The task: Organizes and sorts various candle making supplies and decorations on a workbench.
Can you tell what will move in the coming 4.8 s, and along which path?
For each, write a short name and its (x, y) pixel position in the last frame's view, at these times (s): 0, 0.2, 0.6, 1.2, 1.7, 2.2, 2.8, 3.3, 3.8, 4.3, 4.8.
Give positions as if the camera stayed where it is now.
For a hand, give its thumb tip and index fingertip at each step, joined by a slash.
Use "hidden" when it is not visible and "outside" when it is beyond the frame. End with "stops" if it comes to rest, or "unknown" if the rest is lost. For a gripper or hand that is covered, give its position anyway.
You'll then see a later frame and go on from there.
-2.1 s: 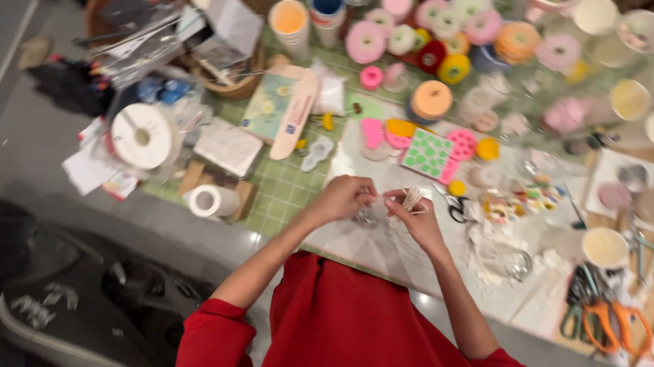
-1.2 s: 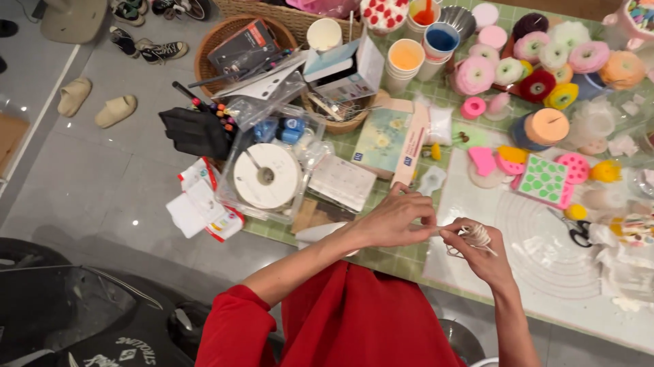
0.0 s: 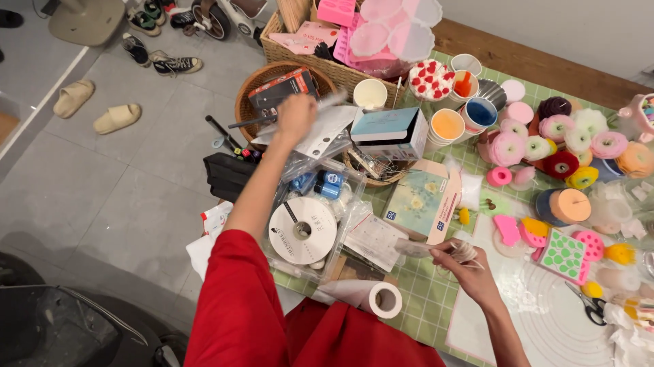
bundle of white wick string: (463, 252) (475, 250) (454, 238) (426, 186) (321, 112) (326, 133) (333, 122) (333, 137) (323, 122) (298, 112) hidden
small clear plastic bag: (413, 248) (424, 246) (405, 237) (381, 192) (293, 122) hidden hidden hidden hidden hidden hidden
large clear zip bag of wicks: (312, 158) (312, 158) (312, 158) (304, 126) (283, 107) (297, 116) (304, 116) (306, 130) (312, 108) (304, 109) (309, 106)
white sheets in plastic sleeves: (319, 127) (313, 122) (320, 127) (301, 105) (287, 62) (277, 79) (285, 60) stops
left hand: (311, 109)/(315, 110) (290, 82)/(292, 80) (335, 115)/(316, 106) (297, 124)/(291, 120) (267, 85)/(263, 84) (301, 106)/(297, 115) (310, 123)/(305, 120) (302, 128)/(302, 126) (309, 113)/(305, 111) (297, 87)/(296, 86) (303, 96)/(294, 89)
right hand: (436, 253)/(434, 252) (446, 250)/(443, 252) (429, 240)/(427, 241) (400, 191)/(399, 195) (309, 124)/(311, 122) (315, 124)/(311, 124) (318, 116)/(312, 118) (320, 135)/(318, 136) (318, 114)/(309, 116) (312, 107)/(327, 109) (327, 93)/(327, 85)

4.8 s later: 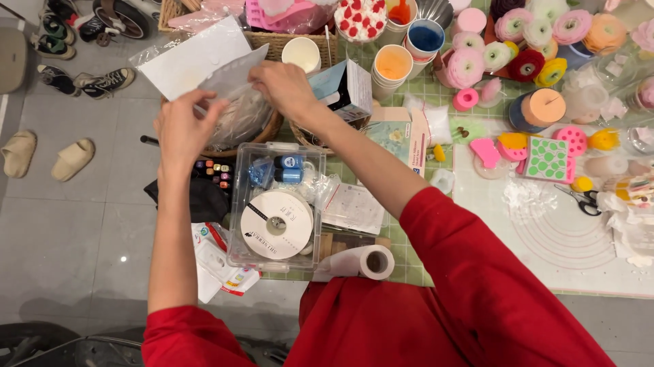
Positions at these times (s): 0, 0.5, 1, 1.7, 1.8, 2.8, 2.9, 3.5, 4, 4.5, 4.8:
large clear zip bag of wicks: (237, 112) (239, 113) (240, 113) (237, 110) (236, 107) (225, 87) (221, 88) (223, 95) stops
zip bag of white powder: (437, 123) (437, 123) (437, 123) (437, 123) (437, 123) (437, 123) (437, 123) (437, 123) (409, 111) (420, 112) (438, 102)
flat floral box with pink flap: (396, 141) (396, 141) (396, 141) (396, 141) (396, 141) (396, 141) (396, 141) (379, 129) (374, 135) (367, 133) (365, 137)
left hand: (225, 104)/(212, 99) (206, 122)/(206, 124) (217, 121)/(217, 122) (224, 121)/(223, 122) (225, 121)/(223, 122) (221, 93)/(211, 69) (247, 86)/(251, 68) (377, 159)/(368, 118) (387, 163)/(378, 135) (387, 168)/(360, 133) (388, 170)/(367, 128)
right hand: (253, 86)/(250, 77) (259, 78)/(266, 74) (248, 92)/(246, 84) (246, 104)/(249, 106) (245, 105)/(248, 107) (463, 209)/(458, 204) (453, 204)/(450, 198) (421, 179)/(429, 158) (398, 132)/(405, 91) (405, 137)/(411, 106) (418, 127)/(430, 98)

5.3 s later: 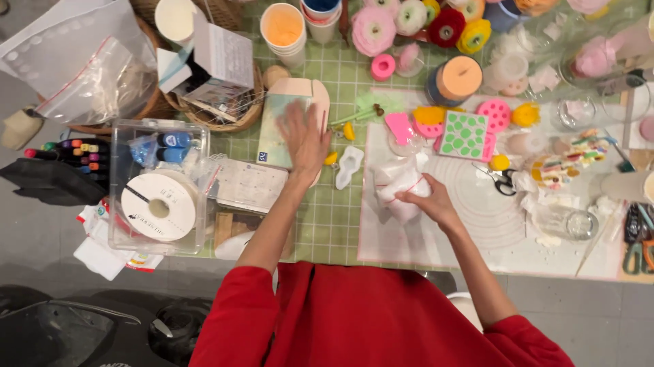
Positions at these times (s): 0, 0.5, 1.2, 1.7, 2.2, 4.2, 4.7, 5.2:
zip bag of white powder: (403, 192) (406, 197) (407, 197) (406, 199) (406, 197) (364, 200) stops
light blue and white carton: (212, 64) (212, 64) (212, 64) (212, 64) (212, 64) (166, 111) (220, 198) (238, 197)
clear plastic case with white label: (250, 187) (250, 187) (250, 187) (250, 187) (250, 187) (250, 187) (258, 193) (265, 199)
small green stems with brown tips: (360, 114) (376, 112) (372, 112) (367, 103) (361, 91) (314, 109) stops
left hand: (329, 136)/(306, 102) (363, 126)/(358, 108) (358, 123)/(357, 114) (358, 123)/(368, 98) (354, 99)/(356, 89) (182, 134)/(156, 90) (238, 217)/(237, 163) (263, 216)/(256, 165)
right hand: (400, 195)/(409, 177) (401, 198)/(406, 188) (403, 198)/(407, 187) (402, 200)/(408, 187) (403, 197)/(407, 187) (265, 208)/(243, 186) (281, 228)/(284, 207) (291, 208)/(295, 191)

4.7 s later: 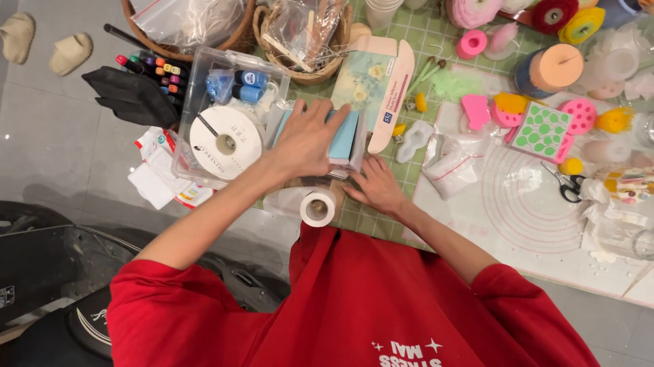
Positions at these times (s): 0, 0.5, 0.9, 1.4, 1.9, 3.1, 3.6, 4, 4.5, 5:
light blue and white carton: (329, 137) (334, 143) (332, 138) (281, 115) (267, 127) (262, 108) (249, 121) (241, 125) (316, 103) (316, 84)
clear plastic case with white label: (323, 154) (329, 161) (333, 166) (327, 149) (329, 149) (390, 172) stops
white paper roll: (317, 208) (317, 208) (317, 208) (317, 208) (317, 208) (317, 208) (317, 208) (326, 204) (534, 218) (525, 229)
left hand: (328, 164)/(344, 108) (343, 171)/(354, 117) (315, 162)/(343, 114) (284, 161)/(264, 89) (270, 173)/(246, 101) (262, 152)/(233, 82) (253, 166)/(220, 100) (247, 166)/(212, 105) (311, 147)/(301, 75) (312, 135)/(289, 58)
right hand: (347, 190)/(353, 170) (363, 172)/(368, 157) (352, 168)/(353, 165) (345, 165)/(344, 165) (345, 162)/(345, 176) (421, 182)/(412, 182) (340, 233)/(327, 179) (330, 227)/(312, 177) (508, 214)/(546, 203) (354, 211)/(361, 168)

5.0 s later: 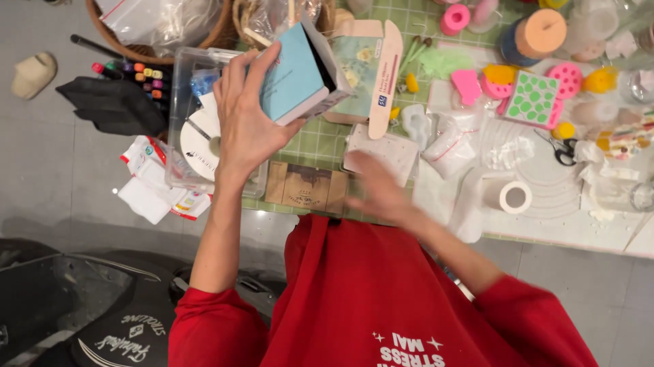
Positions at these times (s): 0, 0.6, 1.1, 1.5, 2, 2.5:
light blue and white carton: (302, 73) (267, 91) (287, 115) (307, 143) (289, 148) (293, 137)
flat brown cardboard box: (306, 188) (305, 164) (297, 185) (297, 184) stops
left hand: (303, 123)/(276, 47) (283, 132)/(240, 68) (295, 156)/(254, 91) (321, 170)/(283, 129) (284, 196)/(262, 191) (271, 192)/(277, 178)
right hand: (347, 200)/(351, 156) (308, 198)/(315, 146) (294, 160)/(336, 146) (332, 167)/(317, 169) (325, 136)/(313, 134) (328, 131)/(316, 131)

